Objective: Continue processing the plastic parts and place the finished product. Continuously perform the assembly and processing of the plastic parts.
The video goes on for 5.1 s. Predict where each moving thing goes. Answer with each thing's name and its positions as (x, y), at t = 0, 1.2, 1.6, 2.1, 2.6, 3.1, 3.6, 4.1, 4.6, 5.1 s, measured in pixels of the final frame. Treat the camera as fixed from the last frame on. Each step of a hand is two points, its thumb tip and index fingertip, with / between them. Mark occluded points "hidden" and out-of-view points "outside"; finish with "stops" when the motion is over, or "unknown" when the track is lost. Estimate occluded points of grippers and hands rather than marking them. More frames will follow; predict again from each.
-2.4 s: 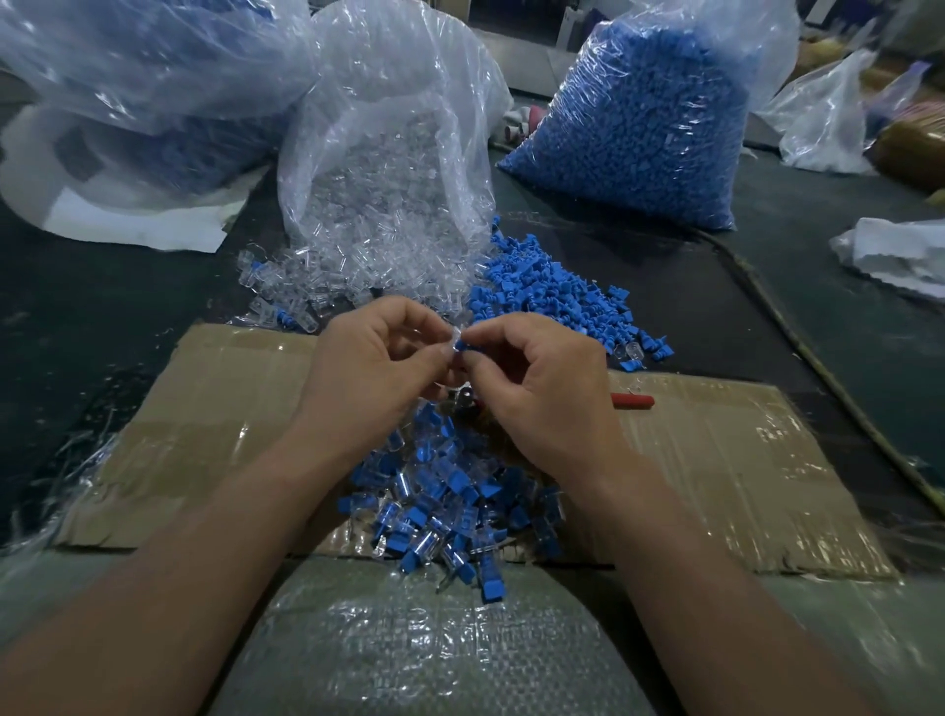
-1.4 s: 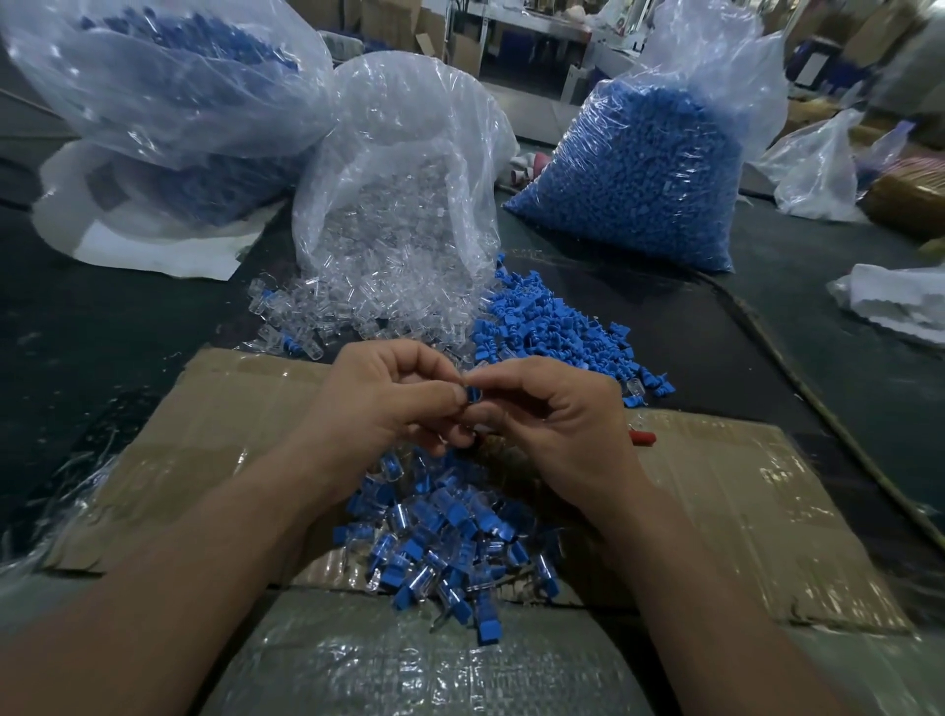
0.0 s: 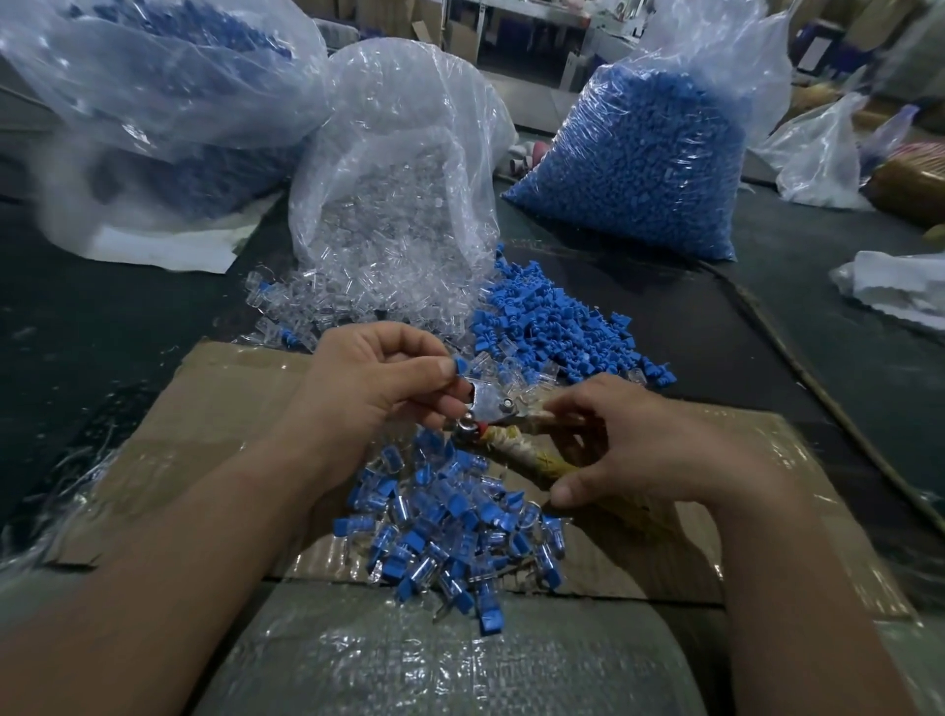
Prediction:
metal pliers with red and yellow-wrapped handles: (517, 440) (521, 364) (510, 371) (510, 378) (508, 378) (508, 375) (513, 426) (513, 441) (533, 434) (532, 434)
small blue and clear plastic part: (459, 366) (436, 330) (439, 333) (441, 336) (439, 339) (435, 331) (475, 421) hidden hidden hidden
left hand: (454, 376)/(459, 368) (430, 339)/(428, 332) (437, 343)/(432, 335) (433, 345)/(435, 340) (432, 347)/(435, 343) (423, 340)/(425, 335) (457, 424)/(468, 401) (436, 369)/(434, 359) (443, 378)/(456, 338) (443, 371)/(443, 357)
right hand: (537, 495)/(529, 403) (531, 407)/(527, 364) (515, 411)/(516, 371) (513, 415)/(507, 387) (509, 415)/(506, 393) (508, 415)/(501, 379) (502, 475)/(500, 399) (506, 485)/(513, 400) (530, 476)/(544, 412) (526, 459)/(540, 403)

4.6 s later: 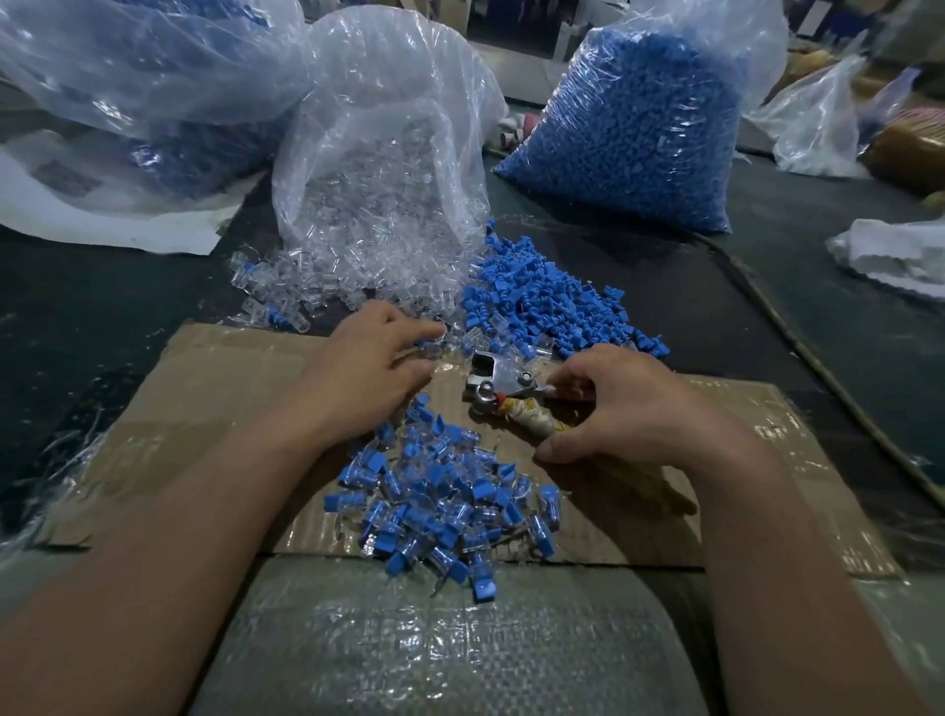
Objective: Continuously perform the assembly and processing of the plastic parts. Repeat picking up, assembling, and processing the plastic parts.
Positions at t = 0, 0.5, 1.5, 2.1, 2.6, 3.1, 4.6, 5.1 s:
small blue and clear plastic part: hidden hidden hidden hidden (468, 346) (463, 346) (446, 341) (444, 338)
left hand: (435, 355)/(447, 315) (434, 347)/(434, 334) (413, 327)/(418, 300) (433, 336)/(432, 321) (465, 356)/(474, 339) (454, 355)/(468, 339) (439, 351)/(448, 343) (433, 348)/(435, 339)
right hand: (523, 449)/(536, 386) (519, 433)/(533, 378) (560, 345)/(567, 354) (514, 317)/(521, 315) (460, 349)/(470, 356) (453, 368)/(452, 307) (541, 392)/(547, 362) (538, 440)/(540, 395)

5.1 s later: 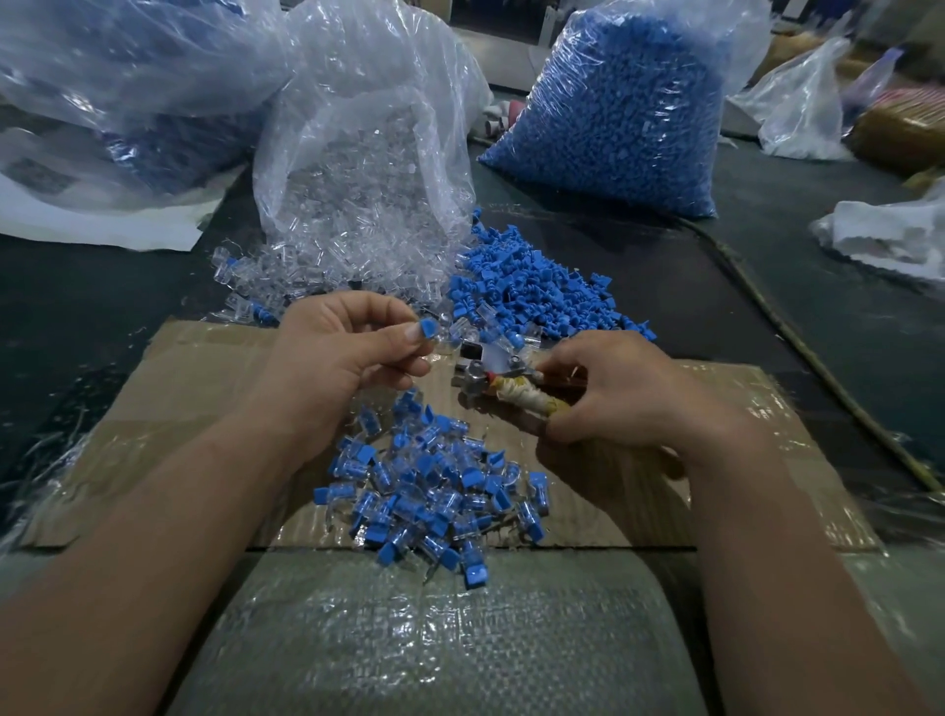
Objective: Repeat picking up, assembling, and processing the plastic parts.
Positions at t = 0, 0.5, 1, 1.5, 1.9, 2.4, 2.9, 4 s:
metal pliers with red and yellow-wrapped handles: (517, 388) (521, 366) (509, 329) (493, 343) (491, 344) (488, 345) (497, 381) (498, 399)
small blue and clear plastic part: (430, 328) (423, 322) (421, 309) (422, 308) (420, 310) (417, 310) (428, 326) hidden
left hand: (419, 338)/(420, 329) (414, 334)/(414, 323) (414, 316)/(413, 304) (419, 314)/(414, 303) (416, 316)/(415, 310) (413, 314)/(415, 310) (419, 338)/(422, 322) (365, 329)/(372, 288)
right hand: (527, 427)/(528, 382) (541, 382)/(537, 368) (516, 369)/(516, 330) (494, 379)/(496, 345) (491, 375)/(484, 354) (487, 379)/(482, 354) (482, 421)/(494, 383) (491, 418)/(497, 364)

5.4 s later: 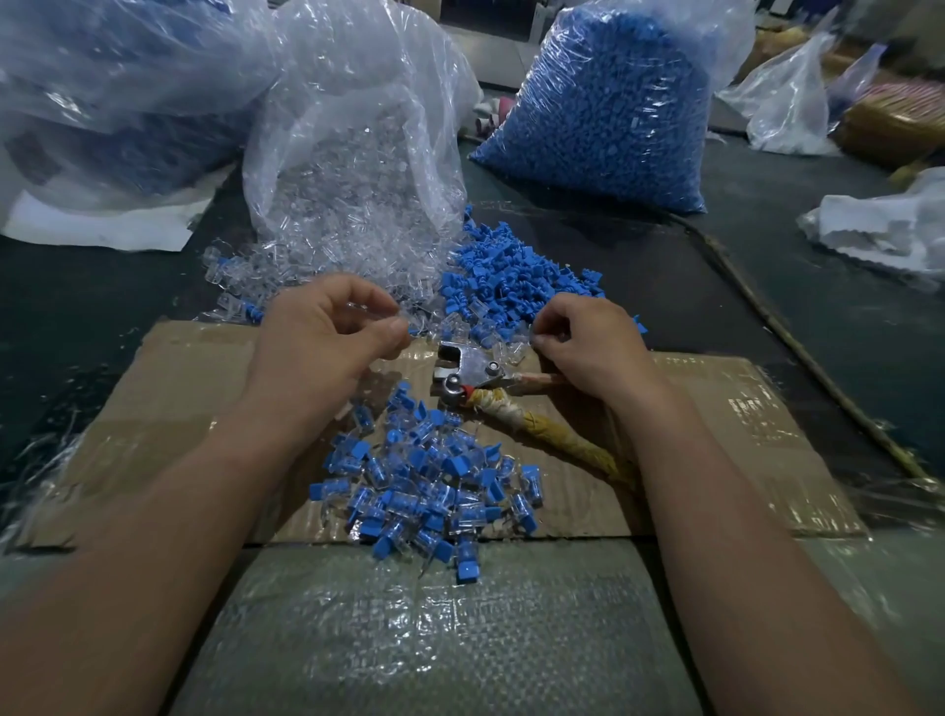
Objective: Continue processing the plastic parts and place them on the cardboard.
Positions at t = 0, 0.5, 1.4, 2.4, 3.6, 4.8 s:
metal pliers with red and yellow-wrapped handles: (502, 402) (502, 402) (502, 402) (502, 402) (499, 368) (483, 340)
small blue and clear plastic part: hidden hidden (440, 331) (442, 348) (407, 311) (408, 306)
left hand: (409, 320)/(402, 308) (409, 324)/(410, 308) (435, 341)/(434, 326) (439, 357)/(433, 341) (398, 321)/(397, 310) (401, 314)/(403, 304)
right hand: (530, 333)/(526, 329) (523, 297)/(530, 296) (420, 350)/(432, 313) (441, 360)/(433, 320) (531, 386)/(517, 375) (483, 376)/(489, 346)

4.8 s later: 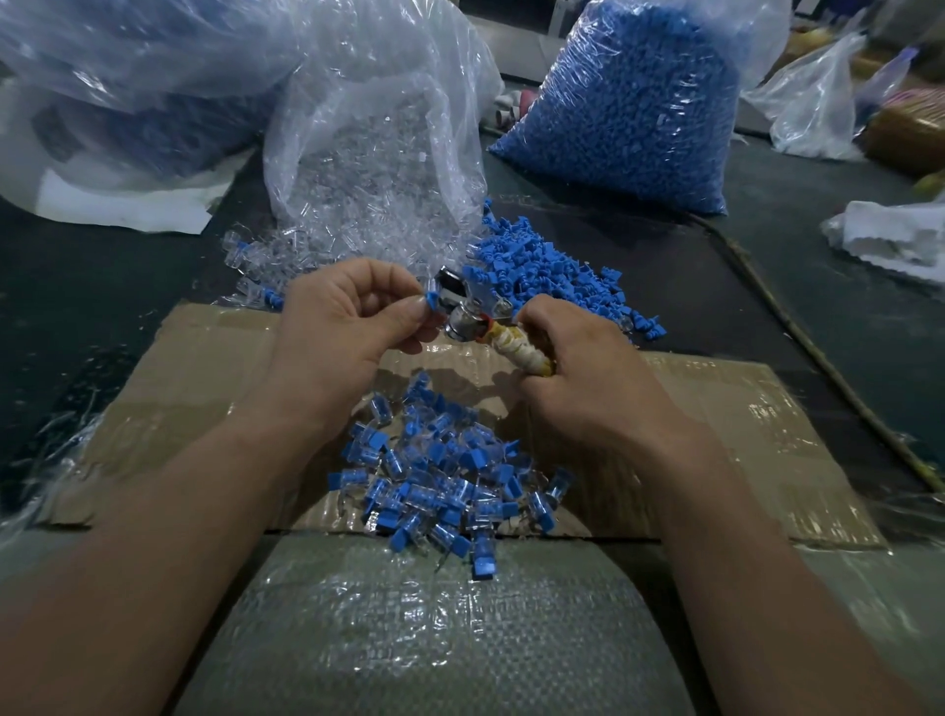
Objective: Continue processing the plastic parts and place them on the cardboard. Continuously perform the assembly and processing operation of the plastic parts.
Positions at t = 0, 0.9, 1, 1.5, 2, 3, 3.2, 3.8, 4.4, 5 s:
metal pliers with red and yellow-wrapped handles: (503, 337) (504, 344) (503, 344) (502, 346) (506, 377) (510, 394) stops
left hand: (425, 307)/(428, 297) (422, 315)/(425, 305) (422, 315)/(425, 305) (420, 313)/(422, 306) (428, 325)/(437, 316) (384, 313)/(370, 259) (367, 306)/(376, 280) (371, 290)/(374, 256) (408, 307)/(417, 277) (416, 323)/(417, 286)
right hand: (504, 373)/(512, 343) (508, 374)/(508, 363) (510, 376)/(509, 365) (507, 374)/(511, 365) (507, 410)/(502, 365) (498, 368)/(509, 347) (513, 344)/(521, 341) (618, 297)/(606, 298) (568, 312)/(554, 301) (582, 336)/(574, 313)

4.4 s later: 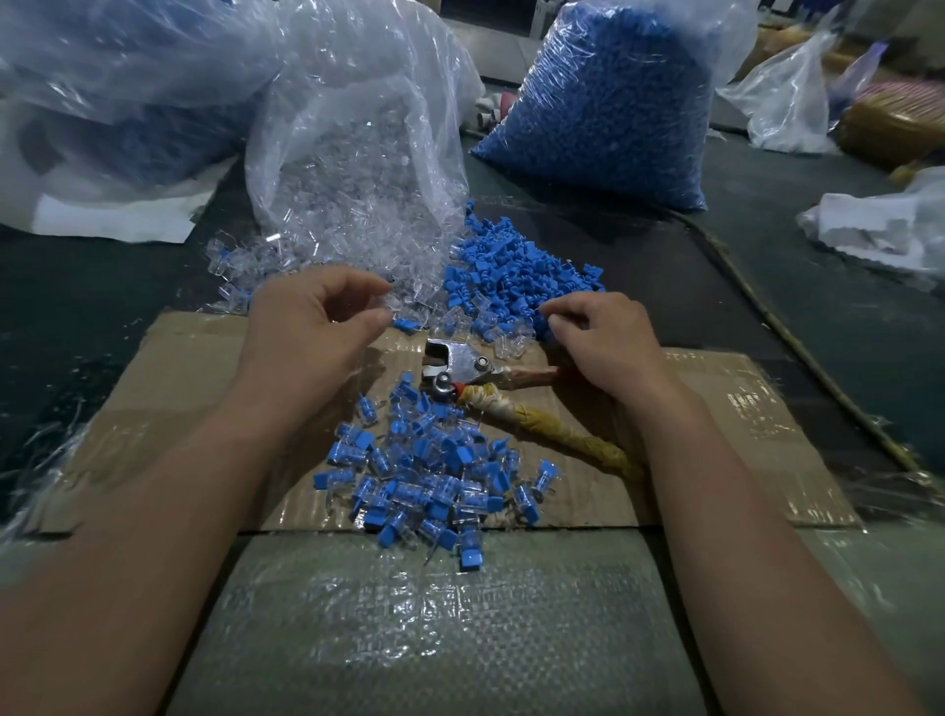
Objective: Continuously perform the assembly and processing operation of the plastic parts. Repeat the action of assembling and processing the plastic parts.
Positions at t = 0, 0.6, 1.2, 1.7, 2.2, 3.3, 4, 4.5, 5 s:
small blue and clear plastic part: hidden hidden hidden hidden (441, 321) (437, 331) (445, 334) (444, 345) (446, 346)
left hand: (389, 310)/(396, 279) (397, 325)/(396, 288) (393, 312)/(400, 288) (385, 317)/(382, 295) (432, 335)/(416, 306) (426, 342)/(432, 325) (428, 344)/(437, 330) (440, 358)/(446, 341) (442, 355)/(443, 345)
right hand: (550, 310)/(536, 299) (564, 333)/(557, 311) (573, 334)/(556, 309) (561, 303)/(556, 279) (435, 342)/(437, 300) (424, 351)/(427, 303) (442, 344)/(444, 310) (441, 355)/(439, 321) (436, 356)/(437, 326)

